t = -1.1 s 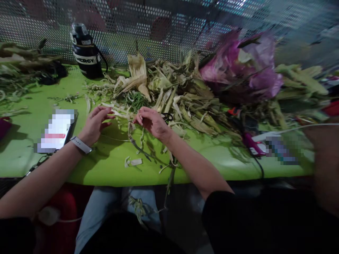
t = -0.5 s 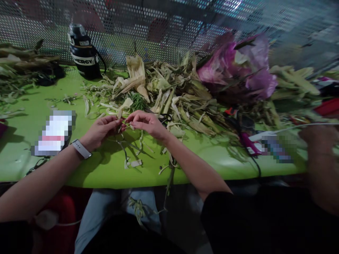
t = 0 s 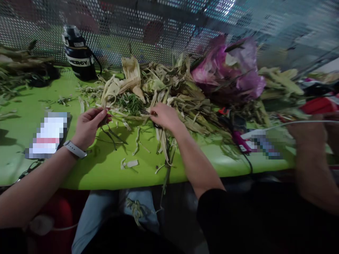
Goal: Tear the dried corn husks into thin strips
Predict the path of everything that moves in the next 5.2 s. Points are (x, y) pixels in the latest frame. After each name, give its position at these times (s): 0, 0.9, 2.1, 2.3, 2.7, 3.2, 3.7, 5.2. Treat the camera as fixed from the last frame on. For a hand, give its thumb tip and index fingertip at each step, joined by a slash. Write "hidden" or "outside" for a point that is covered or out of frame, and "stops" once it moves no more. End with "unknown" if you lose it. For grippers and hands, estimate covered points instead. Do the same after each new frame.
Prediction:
black-handled scissors: (158, 117) (157, 115) (160, 115) (137, 126) (129, 126) (124, 121) stops
knotted pale corn husk strips: (109, 104) (108, 105) (104, 107) (104, 106) (104, 106) (107, 106) (109, 107) (110, 111)
left hand: (108, 112)/(108, 112) (112, 115)/(111, 113) (111, 115)/(108, 116) (110, 115)/(107, 115) (109, 114)/(106, 116) (112, 117)/(109, 118) (113, 118)/(111, 119) (110, 122)/(112, 123)
right hand: (152, 117)/(151, 115) (164, 119)/(163, 111) (156, 122)/(160, 121) (133, 133)/(138, 133) (124, 133)/(132, 130) (127, 129)/(134, 121) (128, 127)/(135, 122) (131, 125)/(136, 123)

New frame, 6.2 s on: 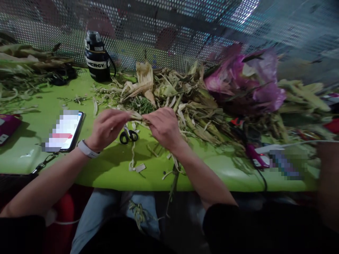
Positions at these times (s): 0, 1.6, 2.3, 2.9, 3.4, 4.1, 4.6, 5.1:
knotted pale corn husk strips: (137, 116) (131, 115) (135, 119) (141, 115) (134, 120) (136, 124) (131, 122) (129, 123)
right hand: (145, 119)/(139, 118) (135, 115)/(132, 113) (133, 116)/(138, 117) (145, 102)/(148, 106) (135, 113)/(135, 114) (134, 120)/(137, 115) (138, 120)/(132, 115) (132, 125)/(130, 121)

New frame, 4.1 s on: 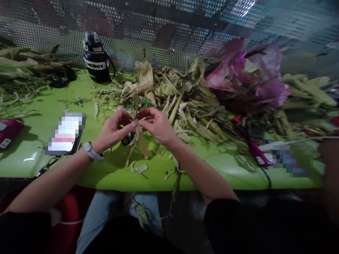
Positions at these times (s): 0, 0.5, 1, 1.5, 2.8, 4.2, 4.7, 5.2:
knotted pale corn husk strips: (137, 125) (132, 124) (130, 125) (133, 123) (137, 123) (134, 123) (134, 119) (134, 120)
left hand: (138, 126)/(132, 121) (133, 126)/(127, 117) (131, 127)/(129, 117) (129, 122)/(129, 120) (138, 123)/(139, 130) (140, 133)/(139, 139) (134, 121)/(131, 132) (134, 120)/(128, 131)
right hand: (136, 121)/(138, 116) (139, 122)/(133, 117) (133, 127)/(131, 123) (135, 123)/(139, 124) (141, 115)/(138, 110) (138, 118)/(140, 122) (139, 119)/(141, 121) (143, 117)/(146, 120)

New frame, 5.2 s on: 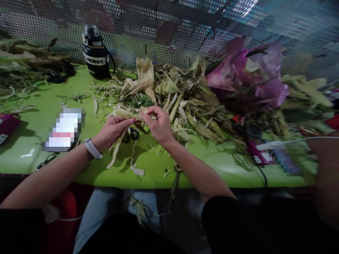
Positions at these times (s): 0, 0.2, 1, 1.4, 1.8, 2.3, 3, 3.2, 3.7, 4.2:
knotted pale corn husk strips: (135, 117) (133, 116) (132, 119) (132, 121) (133, 121) (130, 120) (129, 120) (131, 118) (124, 115) (126, 120)
left hand: (134, 117)/(128, 128) (134, 116)/(125, 130) (132, 114)/(132, 120) (133, 116)/(133, 122) (135, 118)/(136, 124) (130, 112)/(129, 123) (135, 116)/(135, 123) (133, 116)/(134, 121) (126, 109)/(129, 115) (135, 121)/(134, 121)
right hand: (143, 114)/(146, 118) (143, 114)/(146, 118) (133, 125)/(134, 125) (130, 127)/(133, 129) (129, 133)/(124, 130) (134, 130)/(129, 128) (133, 132)/(127, 129) (130, 136)/(121, 131) (134, 129)/(127, 124) (128, 137)/(123, 134)

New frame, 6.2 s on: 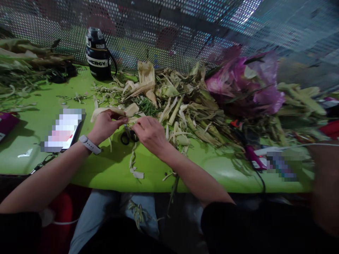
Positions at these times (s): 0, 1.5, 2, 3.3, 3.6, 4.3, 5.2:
knotted pale corn husk strips: (127, 116) (134, 120) (136, 118) (129, 119) (129, 118) (125, 113) (133, 122)
left hand: (131, 122)/(127, 117) (132, 118)/(135, 120) (136, 122)/(137, 120) (132, 117)/(129, 121) (133, 116)/(130, 121) (126, 115)/(120, 122) (133, 125)/(129, 128)
right hand: (133, 127)/(134, 129) (133, 125)/(136, 125) (138, 118)/(142, 121) (130, 131)/(133, 126) (132, 127)/(135, 124) (129, 132)/(129, 134) (137, 121)/(138, 123)

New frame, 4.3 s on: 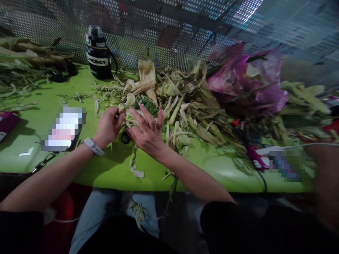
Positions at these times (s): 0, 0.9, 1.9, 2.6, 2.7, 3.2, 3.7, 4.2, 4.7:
knotted pale corn husk strips: (125, 111) (133, 121) (131, 114) (133, 117) (134, 118) (130, 119) (132, 118) (133, 121) (134, 121)
left hand: (126, 114)/(120, 121) (134, 124)/(129, 127) (132, 115)/(129, 116) (130, 118)/(123, 114) (130, 119)/(124, 115) (133, 123)/(123, 117) (135, 125)/(125, 119) (136, 126)/(131, 117) (137, 127)/(132, 117)
right hand: (129, 131)/(129, 133) (137, 120)/(138, 122) (139, 119)/(141, 119) (151, 114)/(154, 121) (151, 117)/(149, 123) (132, 125)/(135, 120) (136, 120)/(143, 125) (136, 121)/(143, 127) (139, 124)/(142, 130)

